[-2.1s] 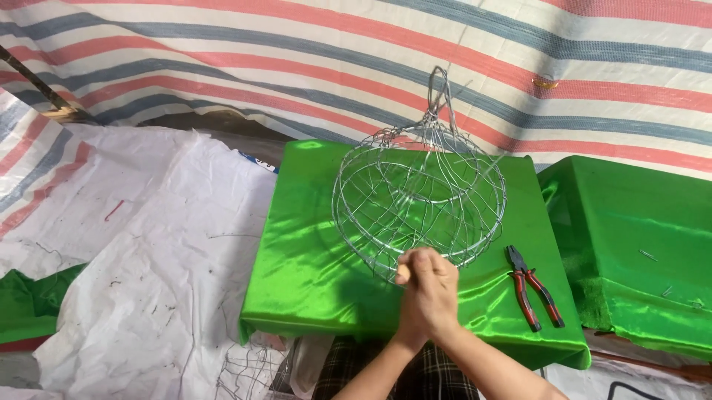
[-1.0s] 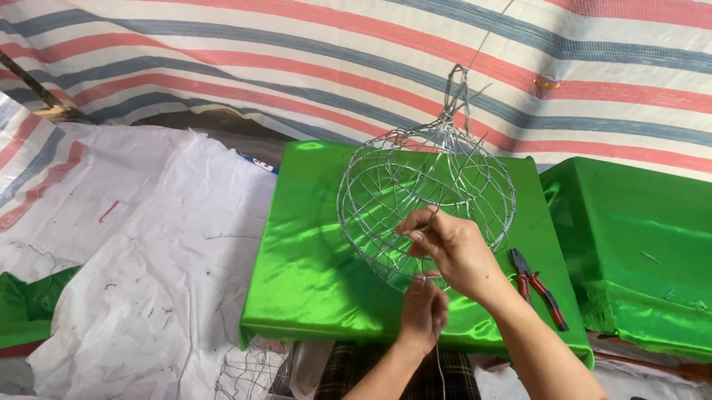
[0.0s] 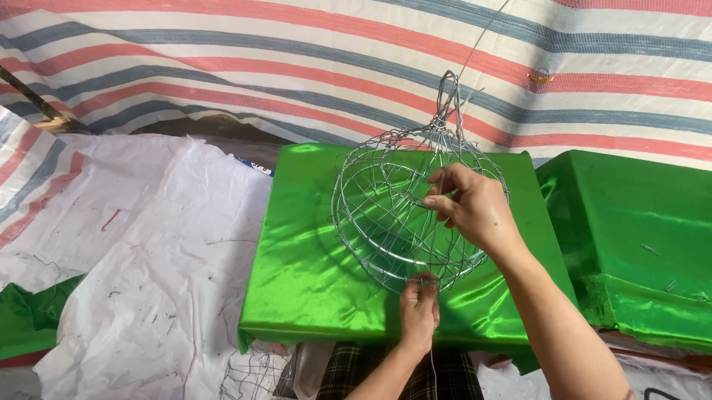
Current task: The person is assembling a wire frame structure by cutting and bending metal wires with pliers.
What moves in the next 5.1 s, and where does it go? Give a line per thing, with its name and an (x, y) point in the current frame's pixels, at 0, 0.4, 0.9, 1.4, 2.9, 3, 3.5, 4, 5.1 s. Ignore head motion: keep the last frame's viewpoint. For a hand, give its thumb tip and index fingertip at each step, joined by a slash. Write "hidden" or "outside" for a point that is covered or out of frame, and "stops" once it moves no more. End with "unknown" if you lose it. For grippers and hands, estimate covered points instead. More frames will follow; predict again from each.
left hand: (434, 282)/(437, 280) (432, 286)/(441, 283) (436, 286)/(440, 281) (433, 294)/(433, 273) (435, 282)/(442, 279) (434, 283)/(440, 281) (435, 289)/(439, 277) (428, 285)/(442, 287) (418, 306)/(430, 314)
right hand: (425, 201)/(432, 188) (416, 197)/(428, 190) (424, 199)/(441, 187) (425, 216)/(431, 204) (430, 260)/(431, 249) (433, 248)/(433, 234) (414, 226)/(414, 204) (418, 222)/(418, 203) (445, 315)/(450, 293)

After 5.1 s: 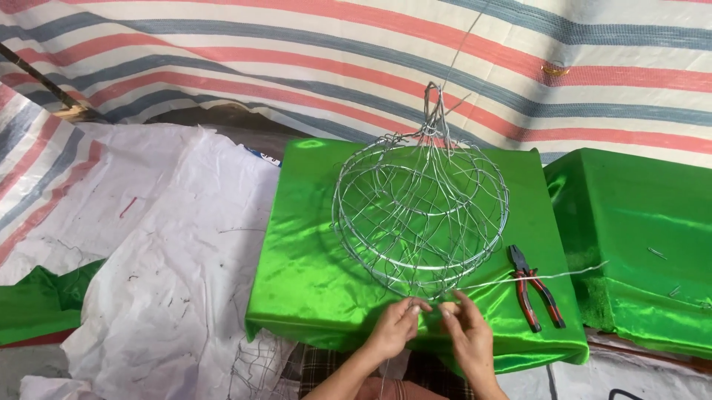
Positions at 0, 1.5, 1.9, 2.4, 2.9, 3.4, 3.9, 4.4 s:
left hand: (419, 305)/(430, 313) (421, 305)/(429, 290) (424, 296)/(429, 306) (416, 291)/(426, 281) (417, 296)/(427, 283) (409, 296)/(418, 300) (413, 293)/(406, 307) (411, 300)/(400, 313)
right hand: (445, 315)/(452, 293) (449, 308)/(452, 304) (439, 316)/(444, 312) (440, 306)/(443, 303) (424, 304)/(425, 290) (436, 311)/(439, 291) (433, 285)/(415, 283) (455, 225)/(433, 238)

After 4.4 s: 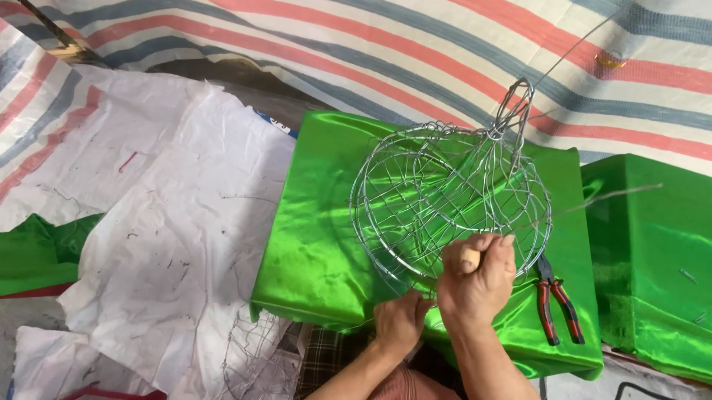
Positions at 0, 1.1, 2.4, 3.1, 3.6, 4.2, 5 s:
red and black pliers: (550, 287) (584, 310) (467, 316) (458, 344) (451, 328) (451, 331) (456, 337)
left hand: (433, 303)/(416, 314) (411, 299)/(413, 305) (420, 306)/(420, 324) (417, 308)/(418, 326) (419, 315)/(416, 330) stops
right hand: (504, 238)/(478, 250) (583, 343)/(568, 335) (501, 336)/(481, 302) outside/(442, 358) (480, 384)/(441, 355) (487, 382)/(453, 366) (494, 386)/(452, 360)

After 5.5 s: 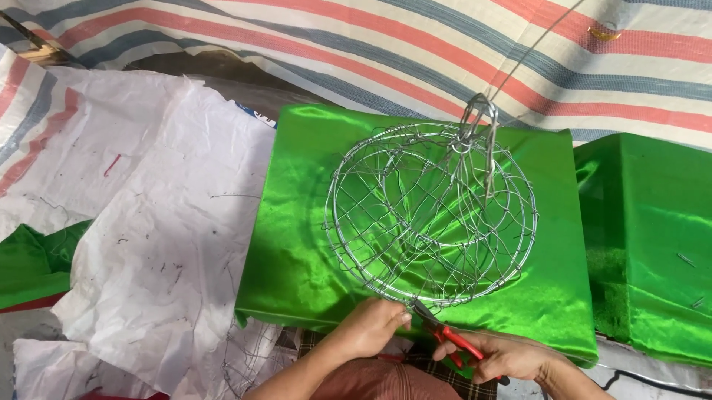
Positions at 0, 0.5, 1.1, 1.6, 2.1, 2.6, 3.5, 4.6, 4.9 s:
red and black pliers: (441, 331) (443, 328) (443, 329) (446, 333) (447, 333) (456, 341) (453, 323) (497, 327) (500, 309)
left hand: (406, 322)/(404, 336) (408, 318)/(396, 337) (400, 314)/(401, 322) (389, 312)/(401, 316) (387, 312)/(399, 318) (410, 316)/(402, 334) (420, 316)/(420, 334) (422, 306)/(428, 318) (425, 307)/(432, 321)
right hand: (475, 383)/(438, 362) (483, 381)/(448, 366) (486, 381)/(448, 366) (487, 377)/(449, 373) (481, 381)/(446, 371) (479, 391)/(446, 350) (466, 325)/(468, 312) (521, 355)/(508, 334) (501, 338)/(507, 316)

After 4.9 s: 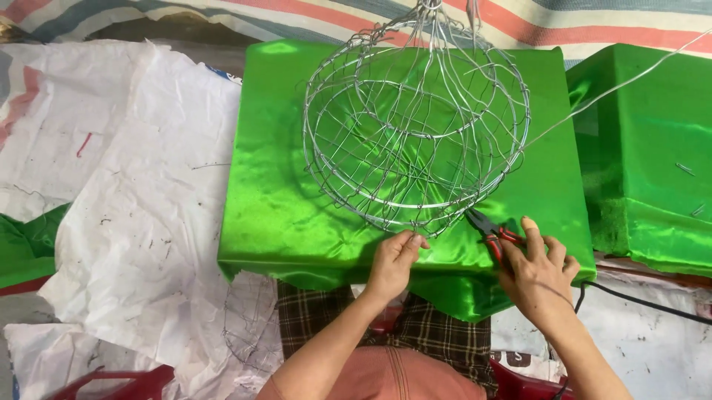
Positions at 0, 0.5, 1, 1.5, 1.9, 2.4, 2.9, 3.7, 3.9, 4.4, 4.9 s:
silver wire basket frame: (417, 127) (417, 128) (419, 126) (427, 126) (421, 136) (422, 139) (422, 136) (421, 142) (420, 135) (423, 138) (418, 129)
left hand: (417, 238)/(426, 252) (435, 260)/(428, 234) (429, 231)/(424, 210) (445, 229)/(448, 209) (434, 225)/(442, 217) (426, 228)/(436, 229) (416, 227)/(428, 233) (380, 218)/(397, 245) (376, 214)/(387, 251) (380, 212)/(380, 250) (416, 239)/(423, 209)
right hand: (498, 265)/(502, 243) (466, 161)/(465, 152) (456, 153)/(453, 148) (528, 140)/(507, 149) (500, 145)/(510, 133) (467, 167)/(469, 160) (442, 179)/(428, 179) (445, 182)/(406, 168) (433, 172)/(414, 162) (441, 204)/(440, 185) (426, 224)/(422, 226)

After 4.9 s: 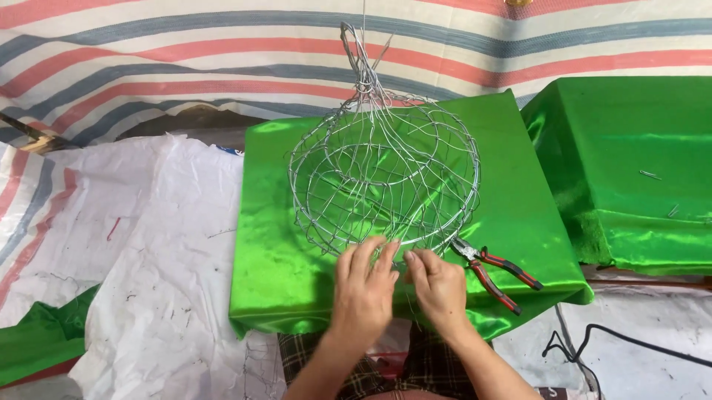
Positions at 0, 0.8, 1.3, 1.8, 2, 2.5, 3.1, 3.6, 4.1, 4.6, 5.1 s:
silver wire basket frame: (384, 176) (385, 185) (385, 184) (385, 189) (384, 191) (375, 184) (373, 185) (370, 182) (371, 179) (378, 174) (375, 175)
left hand: (394, 270)/(395, 243) (427, 281)/(417, 243) (417, 263)/(427, 235) (412, 262)/(415, 250) (415, 264)/(417, 245) (402, 251)/(411, 233) (409, 265)/(400, 234) (408, 260)/(400, 229) (401, 251)/(407, 234) (402, 254)/(399, 228) (404, 252)/(395, 247)
right hand: (408, 257)/(407, 259) (417, 278)/(433, 288) (416, 292)/(439, 300) (424, 344)/(438, 350) (442, 353)/(466, 359) (384, 306)/(386, 299) (402, 291)/(407, 298) (401, 291)/(404, 294) (405, 308)/(409, 287) (441, 279)/(427, 301) (477, 276)/(446, 300)

